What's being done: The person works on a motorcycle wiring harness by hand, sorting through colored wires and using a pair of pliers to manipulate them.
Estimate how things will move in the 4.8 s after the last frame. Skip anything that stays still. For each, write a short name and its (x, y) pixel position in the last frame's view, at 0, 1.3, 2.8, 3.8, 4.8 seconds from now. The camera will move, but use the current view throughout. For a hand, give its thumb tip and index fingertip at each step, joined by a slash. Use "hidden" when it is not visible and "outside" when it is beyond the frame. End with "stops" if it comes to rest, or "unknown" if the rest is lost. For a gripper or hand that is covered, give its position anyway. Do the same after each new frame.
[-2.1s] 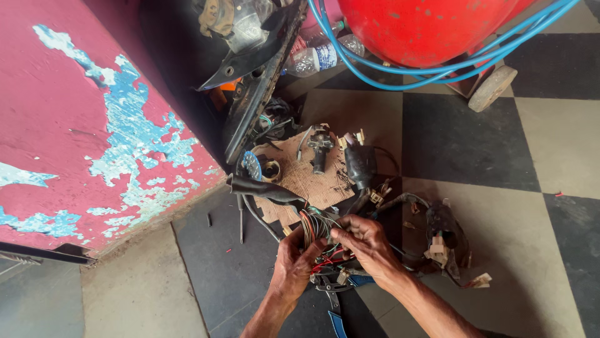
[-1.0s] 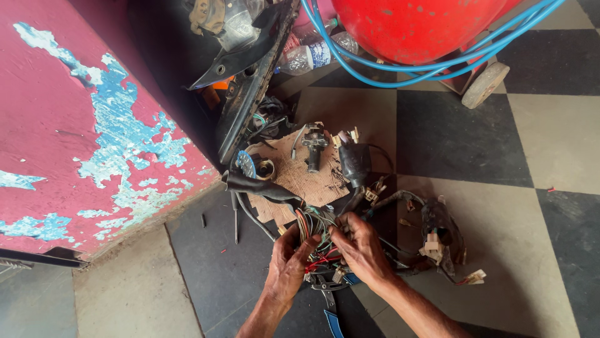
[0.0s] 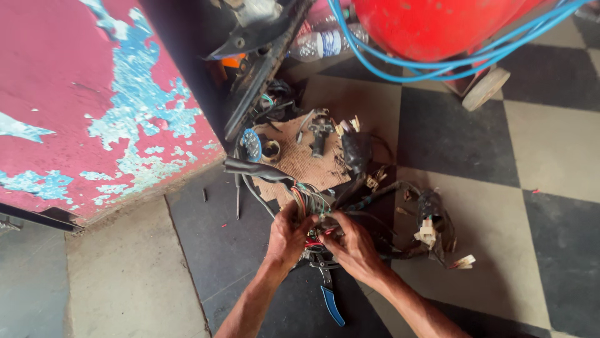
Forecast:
motorcycle wiring harness: (314, 204) (318, 208) (310, 226) (311, 221) (303, 221)
left hand: (316, 217)/(311, 215) (320, 247)/(305, 210) (302, 239)/(292, 235) (302, 240)/(296, 226) (302, 236)/(295, 230)
right hand: (322, 237)/(324, 218) (326, 212)/(319, 209) (322, 224)/(325, 224) (324, 227)/(329, 223) (315, 223)/(321, 220)

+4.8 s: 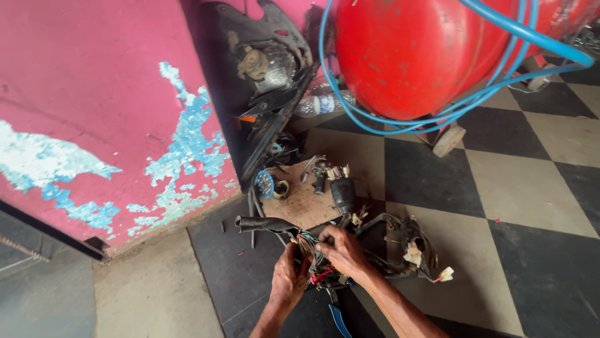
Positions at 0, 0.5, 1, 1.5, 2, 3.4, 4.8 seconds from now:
motorcycle wiring harness: (309, 244) (307, 246) (306, 247) (297, 244) (295, 240) (310, 247) (307, 245)
right hand: (319, 246)/(323, 244) (316, 245)/(320, 243) (316, 251)/(322, 249) (296, 226)/(310, 196) (298, 244)/(298, 224) (320, 249)/(316, 244) (320, 251)/(317, 239)

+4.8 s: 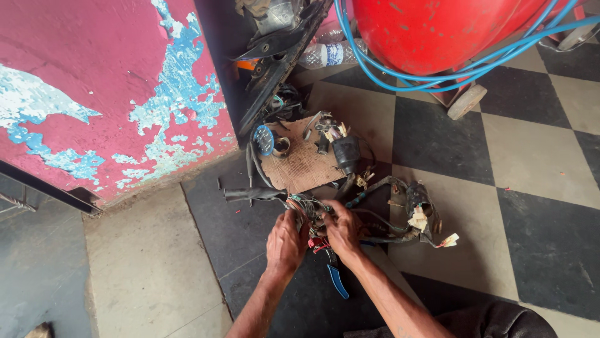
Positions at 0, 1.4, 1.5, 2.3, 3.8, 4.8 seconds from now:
right hand: (322, 214)/(319, 202) (311, 221)/(316, 208) (311, 221)/(314, 211) (312, 217)/(311, 212) (320, 212)/(318, 209) (324, 209)/(325, 209)

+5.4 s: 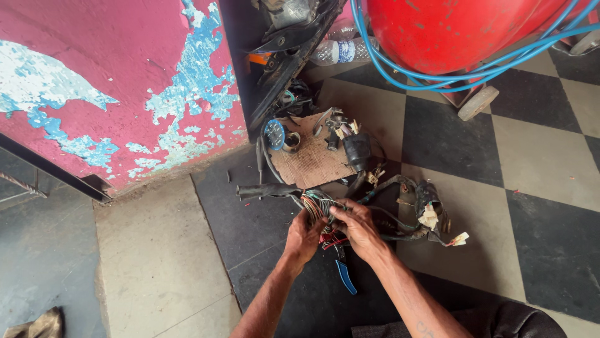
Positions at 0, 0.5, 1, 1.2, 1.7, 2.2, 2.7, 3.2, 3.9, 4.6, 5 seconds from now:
right hand: (332, 210)/(330, 206) (328, 211)/(328, 210) (327, 214)/(325, 212) (326, 213)/(325, 213) (326, 214)/(324, 214) (324, 213)/(322, 215) (323, 208)/(319, 209) (325, 205)/(322, 207) (322, 205)/(318, 206) stops

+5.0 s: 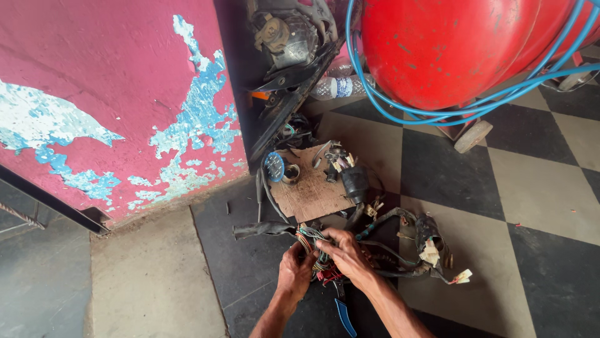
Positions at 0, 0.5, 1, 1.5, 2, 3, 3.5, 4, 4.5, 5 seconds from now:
motorcycle wiring harness: (312, 239) (317, 242) (312, 241) (313, 243) (316, 242) (319, 242) (325, 242) (316, 239) (319, 241) (309, 240)
right hand: (316, 242)/(315, 242) (322, 241)/(317, 240) (320, 243)/(323, 226) (323, 241)/(321, 231) (325, 239)/(323, 229) (323, 224)/(326, 220) (325, 219)/(323, 222) (314, 246)/(320, 225) (327, 238)/(326, 230) (326, 258)/(319, 252)

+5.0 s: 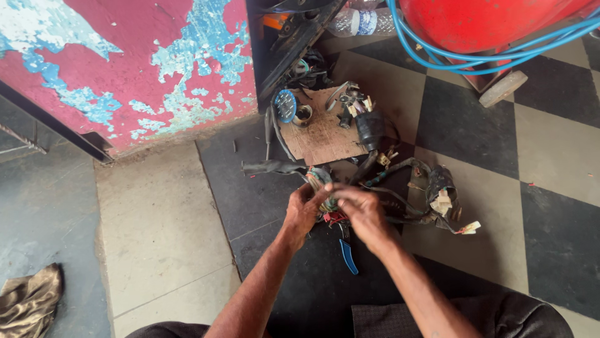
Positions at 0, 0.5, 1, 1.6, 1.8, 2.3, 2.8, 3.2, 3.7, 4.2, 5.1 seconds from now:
left hand: (330, 185)/(327, 186) (328, 193)/(326, 191) (324, 192)/(325, 189) (327, 192)/(328, 190) (324, 193)/(325, 193) (325, 194)/(323, 188) (324, 199)/(323, 190) stops
right hand: (338, 202)/(331, 196) (340, 188)/(337, 187) (333, 188)/(329, 188) (342, 181)/(340, 184) (340, 184)/(345, 178) (330, 190)/(328, 189) (334, 191)/(330, 188) (332, 190)/(330, 189) (337, 185)/(336, 187) (336, 190)/(329, 186) (335, 192)/(333, 190)

